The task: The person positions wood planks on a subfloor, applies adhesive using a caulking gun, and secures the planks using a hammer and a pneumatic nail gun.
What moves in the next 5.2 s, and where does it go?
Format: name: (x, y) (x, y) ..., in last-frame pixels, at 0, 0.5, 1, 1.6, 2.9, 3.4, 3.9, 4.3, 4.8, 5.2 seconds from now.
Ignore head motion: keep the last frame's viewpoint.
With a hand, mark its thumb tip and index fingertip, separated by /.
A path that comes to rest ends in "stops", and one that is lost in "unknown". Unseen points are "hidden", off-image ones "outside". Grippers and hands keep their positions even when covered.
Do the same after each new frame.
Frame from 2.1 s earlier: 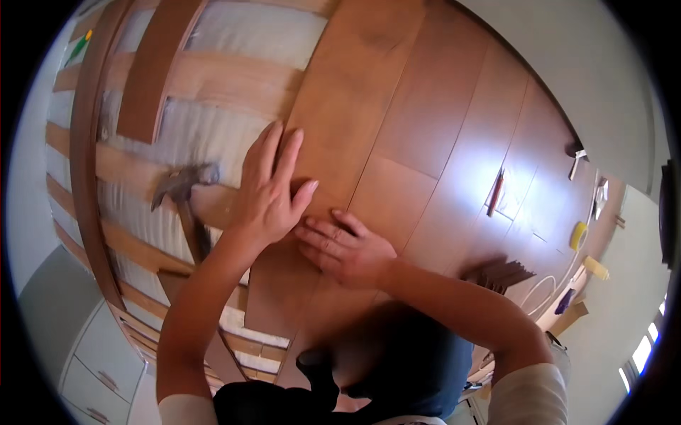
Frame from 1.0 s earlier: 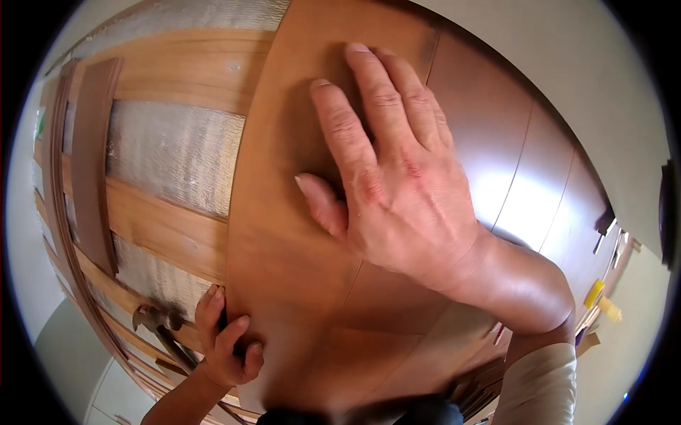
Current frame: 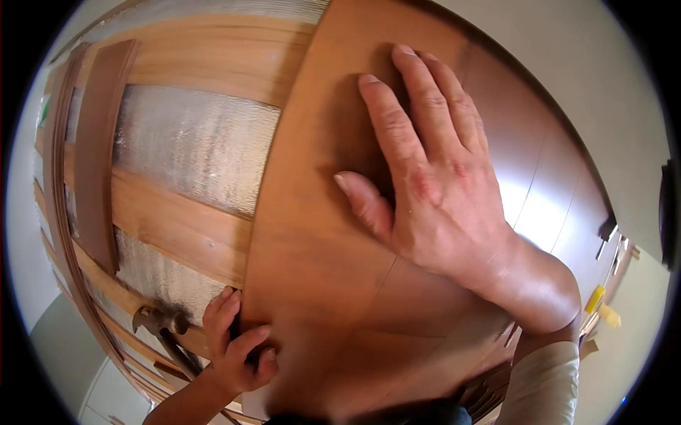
claw hammer with wooden handle: (167, 337) (167, 337) (167, 337) (167, 337) (221, 420) (281, 424) (297, 414) (300, 418) (297, 416) (273, 418)
long brown floor plank: (314, 218) (316, 216) (321, 211) (309, 248) (303, 329) (307, 307) (302, 300) (301, 297) (306, 297) (303, 306)
left hand: (267, 350)/(264, 326) (264, 351)/(258, 327) (263, 349)/(259, 325) (275, 340)/(277, 323) (200, 406)/(172, 391) outside/(257, 415) (293, 413)/(266, 408) (293, 419)/(269, 413) (293, 417)/(274, 408) (272, 420)/(251, 409)
right hand: (363, 175)/(378, 81) (349, 179)/(375, 92) (378, 121)/(427, 42) (394, 105)/(445, 30) (334, 297)/(313, 273) (332, 276)/(309, 249) (329, 276)/(309, 247) (325, 275)/(306, 244) (333, 276)/(313, 244) (333, 282)/(313, 262)

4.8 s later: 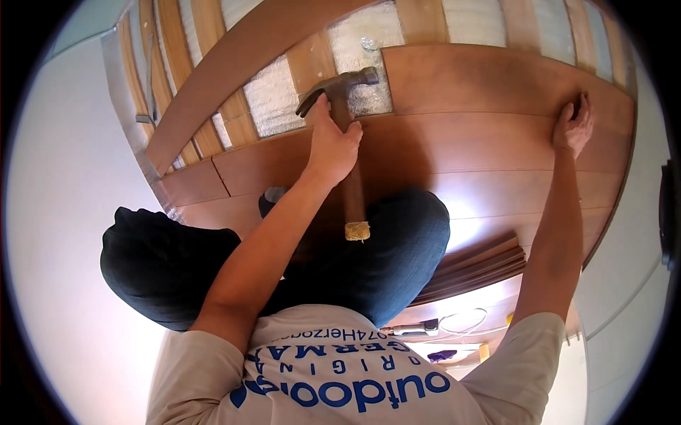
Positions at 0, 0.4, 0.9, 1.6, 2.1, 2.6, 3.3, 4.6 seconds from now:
claw hammer with wooden handle: (345, 130) (322, 103) (297, 73) outside (406, 8) outside outside outside
long brown floor plank: (502, 81) (508, 81) (519, 83) (505, 84) (504, 85) (511, 84) (550, 86) (601, 101)
left hand: (356, 122)/(338, 97) (338, 99)/(310, 72) (308, 76)/(294, 45) outside (408, 18)/outside outside outside (598, 85)/(602, 76)
right hand: (572, 101)/(582, 91) (569, 101)/(581, 93) (563, 102)/(576, 94) (568, 103)/(581, 93) (570, 103)/(582, 94) (566, 109)/(579, 99) (557, 103)/(572, 93) (614, 102)/(628, 115)

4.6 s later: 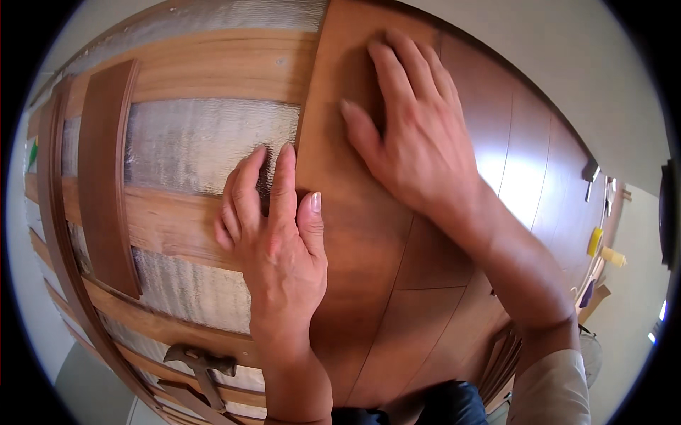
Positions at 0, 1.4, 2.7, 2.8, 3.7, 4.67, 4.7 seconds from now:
long brown floor plank: (351, 212) (347, 196) (346, 167) (345, 171) (416, 167) stops
left hand: (313, 194)/(289, 150) (322, 210)/(289, 171) (310, 225)/(261, 172) (311, 226)/(261, 172) (394, 64)/(403, 18) (414, 58)/(422, 23) (409, 57)/(414, 21)
right hand: (352, 107)/(385, 45) (285, 62)/outside (384, 189)/(387, 110) (388, 187)/(390, 109) (431, 310)/(441, 281) (426, 290)/(434, 262) (425, 289)/(433, 262)

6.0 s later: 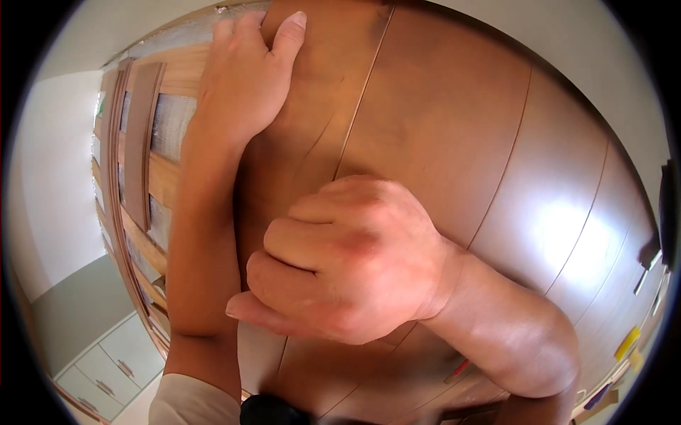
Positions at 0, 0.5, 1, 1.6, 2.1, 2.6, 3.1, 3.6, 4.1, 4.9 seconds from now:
long brown floor plank: (287, 175) (273, 163) (270, 186) (278, 197) (277, 213) (280, 216) (249, 277) (246, 281) stops
left hand: (289, 18)/(262, 15) (277, 2)/(270, 7) (279, 34)/(260, 17) (240, 233)/(217, 180) (242, 230)/(221, 181) (247, 227)/(227, 179) (248, 219)/(239, 185) (264, 231)/(248, 189) (133, 197)/(125, 175) (137, 216)/(136, 196)
right hand: (263, 292)/(307, 280) (247, 281)/(293, 264) (260, 279)/(302, 261) (276, 255)/(302, 247) (279, 251)/(291, 237) (293, 220)/(281, 202) (317, 203)/(285, 157) (253, 121)/(236, 90) (276, 115)/(265, 96) (277, 131)/(274, 108)

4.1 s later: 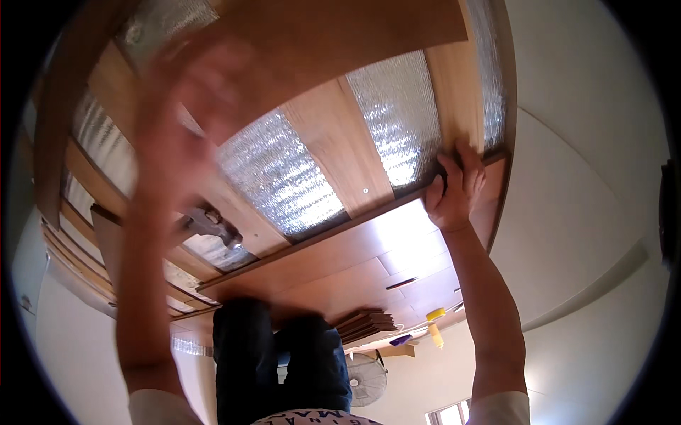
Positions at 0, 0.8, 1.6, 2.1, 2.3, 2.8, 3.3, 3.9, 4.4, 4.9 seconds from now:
short brown floor plank: (325, 48) (325, 48) (325, 48) (325, 48) (306, 32) (404, 129) (425, 142) (429, 148) (421, 155) (430, 146)
left hand: (227, 93)/(241, 49) (125, 79)/(142, 42) (134, 89)/(145, 53) (129, 70)/(141, 37) (239, 51)/outside (377, 180)/(403, 126) (428, 151)/(419, 96) (432, 135)/(416, 103) (446, 133)/(446, 100) (494, 51)/(492, 53)
right hand: (439, 176)/(442, 154) (429, 178)/(434, 158) (420, 170)/(424, 151) (431, 172)/(434, 154) (430, 185)/(460, 171) (429, 188)/(459, 173) (430, 189)/(459, 174) (427, 186)/(459, 172) (409, 191)/(426, 169) (403, 182)/(415, 159)

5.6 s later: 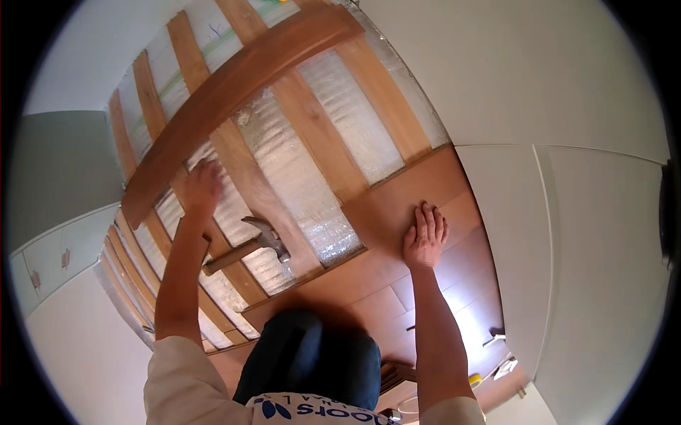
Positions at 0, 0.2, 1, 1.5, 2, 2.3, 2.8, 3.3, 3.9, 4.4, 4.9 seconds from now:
white cabinet door: (511, 74) (511, 74) (552, 50) (524, 60) (522, 42) (514, 31) (519, 308) (503, 296) stops
right hand: (414, 227)/(418, 209) (418, 228)/(422, 209) outside outside outside (250, 54)/(261, 38) (326, 359)/(318, 342) (309, 362)/(305, 339) (254, 261)/(250, 234) (319, 87)/(339, 75) (322, 86)/(334, 74)

